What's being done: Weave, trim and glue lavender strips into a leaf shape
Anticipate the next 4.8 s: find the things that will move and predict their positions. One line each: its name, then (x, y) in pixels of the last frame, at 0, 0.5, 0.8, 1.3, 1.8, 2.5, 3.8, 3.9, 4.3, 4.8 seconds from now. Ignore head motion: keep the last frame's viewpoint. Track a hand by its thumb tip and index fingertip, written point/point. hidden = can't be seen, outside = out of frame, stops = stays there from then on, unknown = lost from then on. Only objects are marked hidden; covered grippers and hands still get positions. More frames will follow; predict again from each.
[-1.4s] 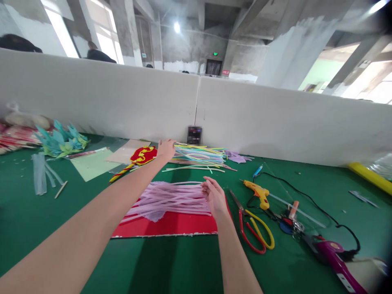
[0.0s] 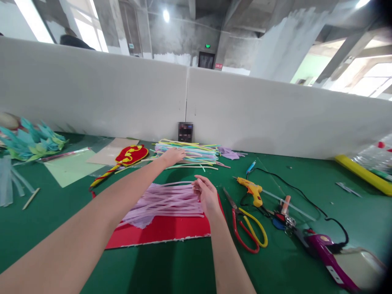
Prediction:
bundle of lavender strips: (165, 201) (165, 201) (165, 201) (165, 201) (156, 202) (165, 200) (164, 201) (165, 201) (167, 202) (168, 202)
red rectangular board: (160, 225) (160, 225) (160, 225) (160, 225) (160, 225) (160, 225) (160, 225) (164, 225) (169, 224) (172, 221)
left hand: (182, 159)/(184, 159) (183, 154)/(183, 155) (181, 154)/(184, 154) (182, 156)/(184, 156) (195, 187)/(194, 174) (172, 201)/(174, 190) (172, 200)/(175, 191) (172, 201)/(175, 191) (179, 206)/(181, 193) (180, 203)/(181, 191)
right hand: (199, 180)/(197, 177) (199, 180)/(197, 177) (199, 180)/(197, 177) (198, 181)/(196, 178) (204, 186)/(201, 180) (189, 194)/(187, 186) (209, 194)/(214, 183) (210, 195)/(214, 184) (216, 205)/(219, 193) (212, 209)/(218, 197)

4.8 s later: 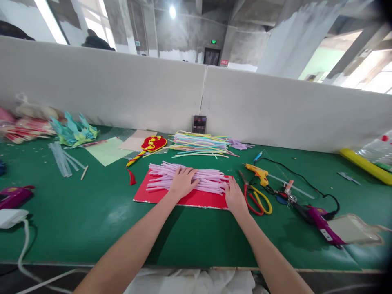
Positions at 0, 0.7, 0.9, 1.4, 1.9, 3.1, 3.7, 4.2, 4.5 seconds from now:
bundle of lavender strips: (189, 179) (190, 178) (189, 178) (188, 178) (185, 177) (190, 172) (216, 175) stops
red rectangular board: (191, 195) (191, 195) (191, 195) (191, 195) (191, 195) (191, 195) (188, 190) (186, 187) (186, 187)
left hand: (199, 179)/(199, 171) (198, 179)/(198, 171) (198, 178)/(198, 171) (197, 179)/(198, 170) (206, 191)/(206, 191) (210, 208)/(210, 205) (197, 191)/(201, 191) (198, 198)/(201, 189) (172, 157)/(175, 158)
right hand: (225, 185)/(229, 178) (237, 173)/(242, 172) (240, 174)/(242, 174) (240, 174)/(242, 175) (213, 167)/(213, 160) (203, 174)/(197, 169) (217, 176)/(218, 172) stops

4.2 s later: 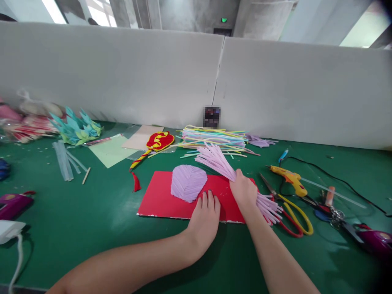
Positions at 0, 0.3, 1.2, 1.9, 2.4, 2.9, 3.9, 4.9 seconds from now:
woven lavender leaf: (188, 183) (188, 183) (191, 178) (201, 172) (199, 173) (199, 169) (201, 173) (202, 169)
left hand: (213, 210)/(217, 198) (181, 159)/(185, 160) (182, 162)/(183, 160) (189, 164)/(192, 157) (189, 162)/(191, 156) (187, 163)/(192, 150) (194, 162)/(194, 154) (189, 155)/(192, 153)

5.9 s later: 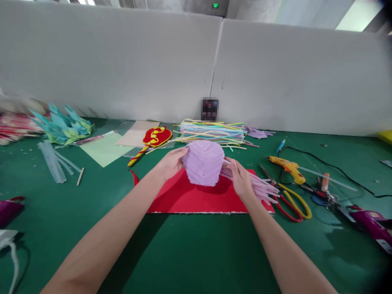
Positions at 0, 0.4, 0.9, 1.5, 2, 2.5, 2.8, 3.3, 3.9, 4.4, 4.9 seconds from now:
woven lavender leaf: (204, 163) (209, 171) (208, 172) (206, 175) (211, 170) (213, 168) (213, 169) stops
left hand: (189, 150)/(193, 149) (201, 161)/(202, 156) (200, 162)/(201, 156) (203, 164)/(203, 156) (190, 145)/(202, 155) (200, 159)/(203, 159) (201, 159)/(203, 159) (204, 164)/(204, 161) (205, 167)/(205, 161) (200, 161)/(202, 159) (200, 159)/(202, 158)
right hand: (232, 162)/(223, 158) (223, 165)/(221, 164) (223, 168)/(222, 162) (221, 169)/(220, 163) (227, 164)/(226, 164) (235, 159)/(226, 162) (236, 159)/(224, 164) (226, 164)/(220, 163) (227, 163)/(221, 161) (226, 165)/(223, 162) (222, 168)/(221, 162)

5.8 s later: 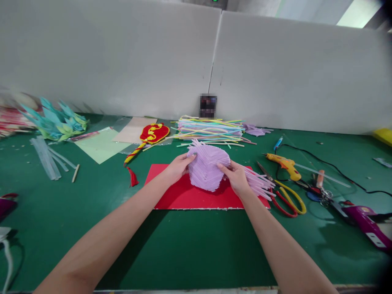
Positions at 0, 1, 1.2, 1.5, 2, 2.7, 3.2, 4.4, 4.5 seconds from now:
woven lavender leaf: (208, 167) (211, 168) (212, 167) (212, 161) stops
left hand: (197, 155)/(199, 156) (204, 167)/(204, 161) (204, 165)/(203, 160) (195, 150)/(200, 159) (194, 151)/(193, 156) (185, 145)/(188, 149) (169, 141)/(169, 137) (175, 144)/(175, 145) (174, 141)/(177, 150)
right hand: (218, 165)/(216, 160) (227, 159)/(224, 160) (231, 157)/(225, 157) (224, 161)/(223, 157) stops

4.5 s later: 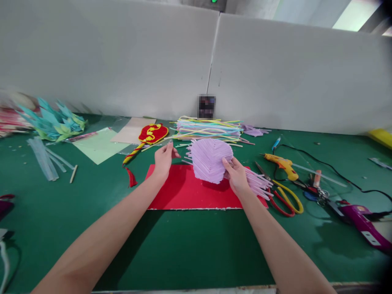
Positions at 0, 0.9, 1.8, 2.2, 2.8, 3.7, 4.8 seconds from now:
woven lavender leaf: (211, 160) (211, 160) (212, 160) (199, 155) (196, 154) (196, 154) (204, 159)
left hand: (172, 141)/(175, 151) (180, 144)/(170, 157) (198, 157)/(200, 161) (193, 155)/(194, 153) (191, 155)/(193, 152) (190, 154)/(192, 151) (196, 160)/(198, 158)
right hand: (224, 160)/(222, 157) (224, 160)/(222, 157) (225, 159)/(223, 155) (223, 159)/(215, 169) (220, 160)/(219, 168) (219, 164)/(216, 165) (226, 159)/(223, 164)

